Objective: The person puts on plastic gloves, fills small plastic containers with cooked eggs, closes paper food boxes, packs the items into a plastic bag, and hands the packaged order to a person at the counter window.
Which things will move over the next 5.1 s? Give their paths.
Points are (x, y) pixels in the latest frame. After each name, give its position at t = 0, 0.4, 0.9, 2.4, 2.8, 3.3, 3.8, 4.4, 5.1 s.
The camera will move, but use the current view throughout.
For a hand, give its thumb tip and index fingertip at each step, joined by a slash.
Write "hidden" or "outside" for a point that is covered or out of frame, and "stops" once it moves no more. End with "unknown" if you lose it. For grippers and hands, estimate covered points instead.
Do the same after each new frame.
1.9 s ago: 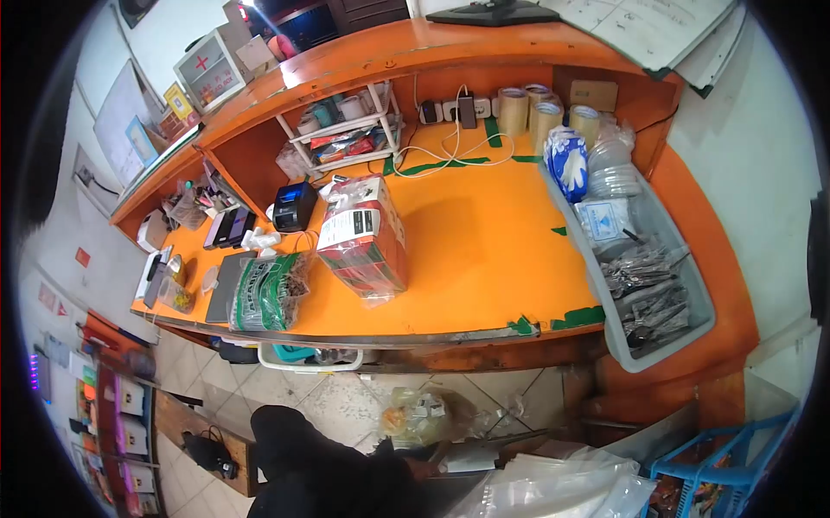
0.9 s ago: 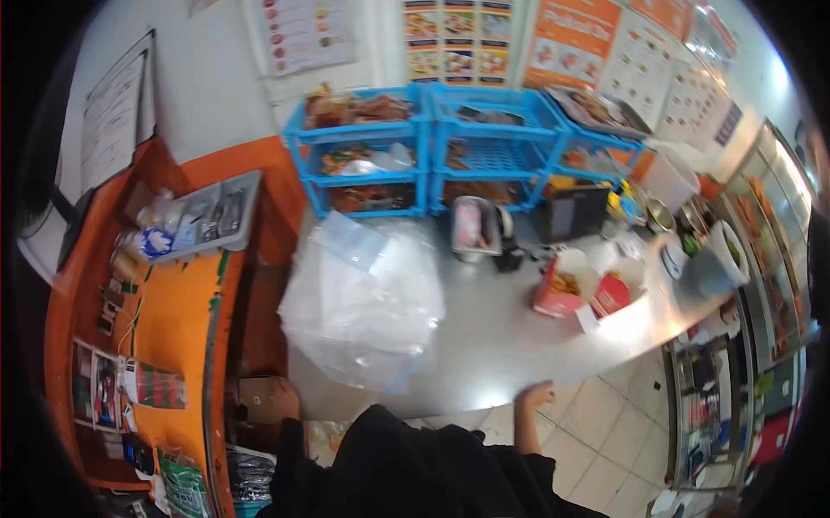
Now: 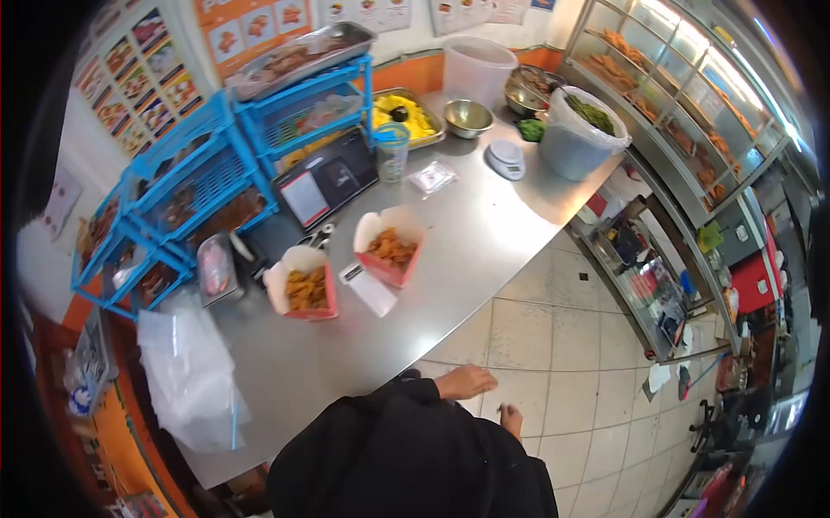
clear plastic glove: hidden hidden hidden (755, 304) (754, 306) (738, 296) (716, 331) (698, 403) (674, 435)
left hand: (489, 387)/(491, 383) (521, 371)/(516, 368) (575, 284)/(569, 283) (750, 303)/(753, 298) (751, 298)/(752, 297) (736, 294)/(734, 296) (716, 331)/(714, 333) (697, 405)/(694, 406) (673, 436)/(669, 436)
right hand: (502, 406)/(500, 411) (540, 423)/(537, 429) (614, 383)/(612, 385) (757, 308)/(755, 306) (758, 313)/(756, 311) (745, 297)/(741, 296) (720, 336)/(718, 337) (697, 413)/(692, 416) (667, 448)/(661, 450)

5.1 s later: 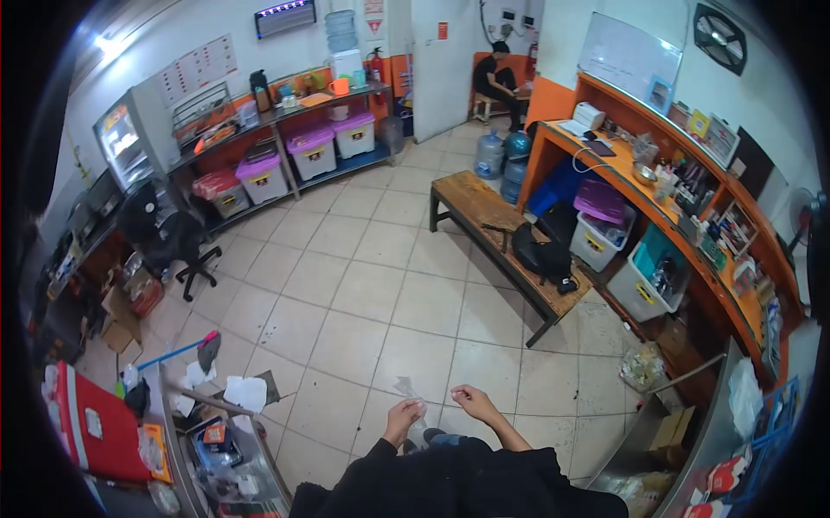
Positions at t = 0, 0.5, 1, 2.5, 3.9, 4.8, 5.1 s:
clear plastic glove: (410, 400) (455, 428) (495, 505) outside (708, 479) stops
left hand: (419, 402)/(421, 403) (472, 437)/(473, 437) (505, 508)/(499, 505) outside (698, 495)/(709, 499) (713, 467)/(716, 467) (707, 473)/(709, 475)
right hand: (452, 395)/(452, 393) (473, 437)/(474, 441) (514, 515)/(509, 515) outside (700, 478)/(702, 478) (714, 494)/(715, 482) (710, 501)/(717, 482)

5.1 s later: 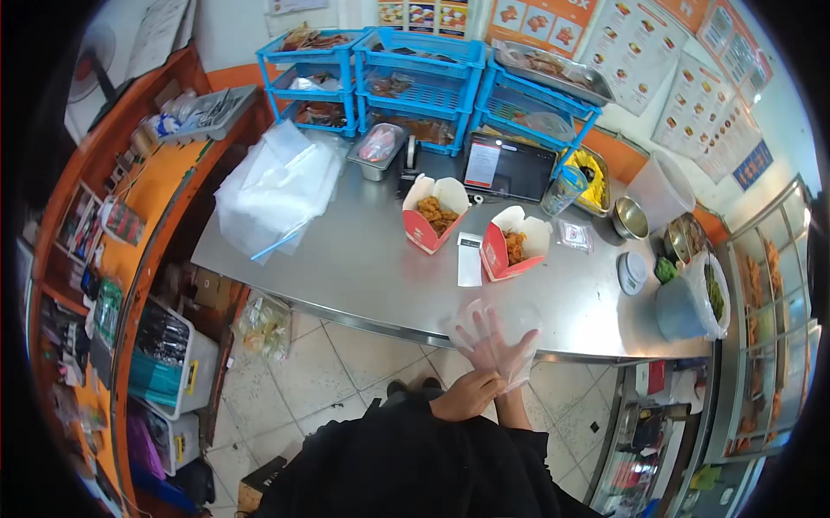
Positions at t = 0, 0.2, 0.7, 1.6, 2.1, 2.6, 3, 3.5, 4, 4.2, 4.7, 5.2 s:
clear plastic glove: (493, 343) (496, 345) (491, 351) (629, 421) (629, 508) (660, 516) outside hidden hidden hidden hidden hidden
left hand: (498, 394)/(502, 389) (494, 374)/(494, 361) (450, 341)/(451, 335) (603, 462)/(599, 458) outside (660, 515)/(665, 512) outside outside unknown
right hand: (537, 329)/(488, 309) (542, 331)/(487, 313) (547, 328)/(508, 329) (656, 429)/(644, 398) (643, 509)/(637, 499) (662, 510)/outside outside unknown

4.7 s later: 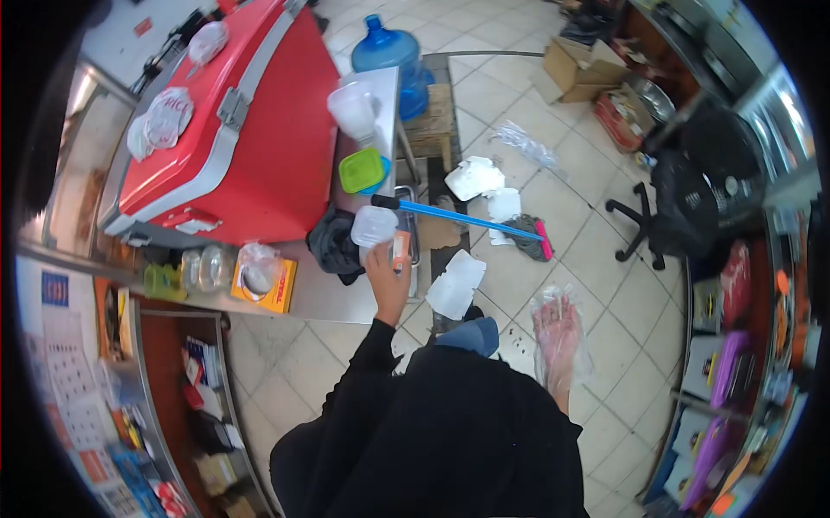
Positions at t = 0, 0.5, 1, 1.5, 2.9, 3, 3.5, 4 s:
stack of clear plastic lids: (373, 227) (370, 218) (370, 219) (370, 222) (390, 175) (390, 177) (389, 197) (400, 199)
left hand: (408, 260)/(387, 242) (390, 230)/(347, 204) (390, 231)/(348, 203) (388, 231)/(346, 213) (425, 181)/(360, 175) (428, 185)/(359, 177) (430, 204)/(354, 194) (432, 210)/(363, 191)
right hand: (575, 307)/(564, 298) (560, 190)/(546, 189) (477, 99)/(462, 105) (390, 121)/(379, 118) (418, 160)/(373, 149) (420, 162)/(372, 149) (424, 192)/(370, 163) (431, 200)/(380, 168)

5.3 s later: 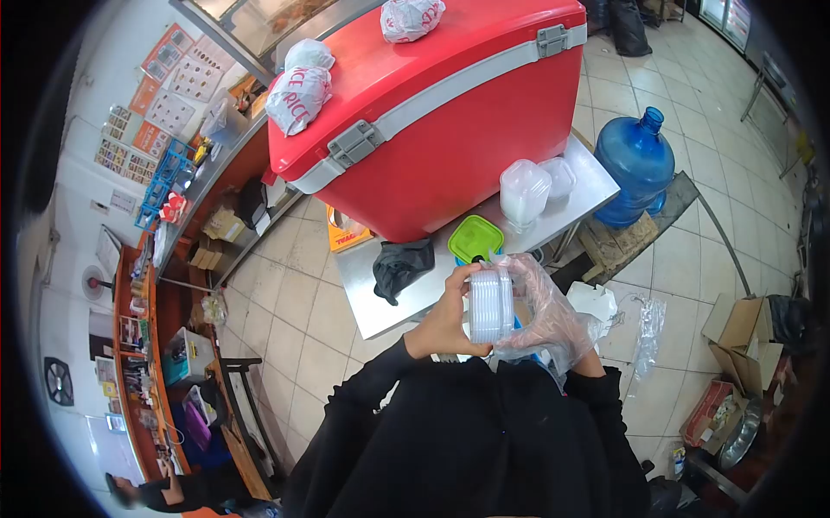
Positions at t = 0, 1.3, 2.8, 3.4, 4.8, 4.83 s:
stack of clear plastic lids: (490, 306) (567, 175) (556, 169) stops
clear plastic lid: (507, 300) hidden hidden hidden (611, 285) (612, 285)
left hand: (488, 347)/(476, 266) (568, 196)/(570, 154) (534, 203)/(519, 164) (531, 193)/(516, 155) (581, 317)/(575, 232) (582, 315)/(574, 230)

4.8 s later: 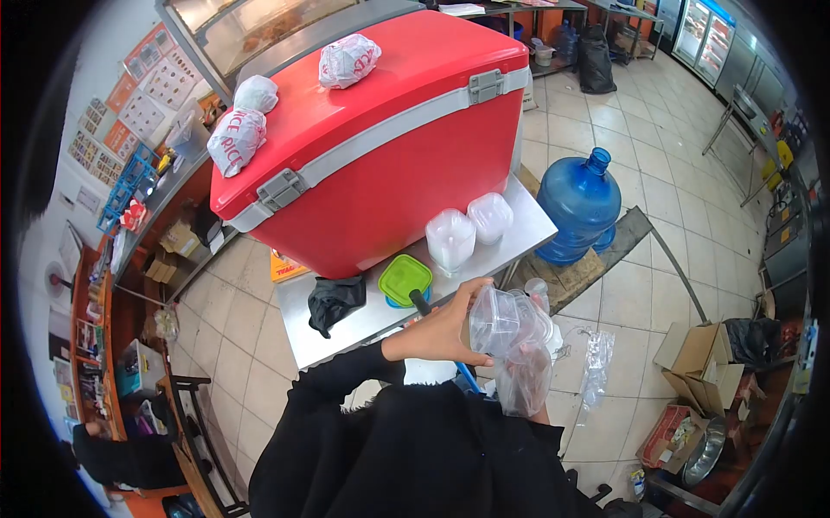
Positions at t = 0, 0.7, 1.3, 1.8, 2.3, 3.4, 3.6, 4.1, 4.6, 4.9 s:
small clear plastic container: (450, 234) (450, 234) (457, 236) (453, 229) (442, 228) (209, 433) (194, 459) (182, 445) (148, 346) (151, 318)
clear plastic lid: (532, 330) (567, 337) (568, 341) (565, 343) (552, 336) (277, 387) (238, 412) (195, 405) (152, 312) (152, 288)
left hand: (490, 363)/(487, 279) (501, 232)/(497, 185) (457, 253)/(441, 214) (455, 249)/(432, 205) (453, 250)/(427, 205) (207, 440)/(223, 414) (197, 467)/(204, 444) (186, 450)/(189, 437) (150, 352)/(156, 347) (153, 319)/(158, 318)
right hand: (537, 340)/(524, 306) (585, 351)/(583, 317) (587, 350)/(584, 321) (583, 353)/(581, 322) (570, 346)/(568, 314) (276, 390)/(277, 363) (234, 408)/(234, 392) (187, 395)/(189, 391) (150, 304)/(152, 305) (149, 276)/(150, 279)

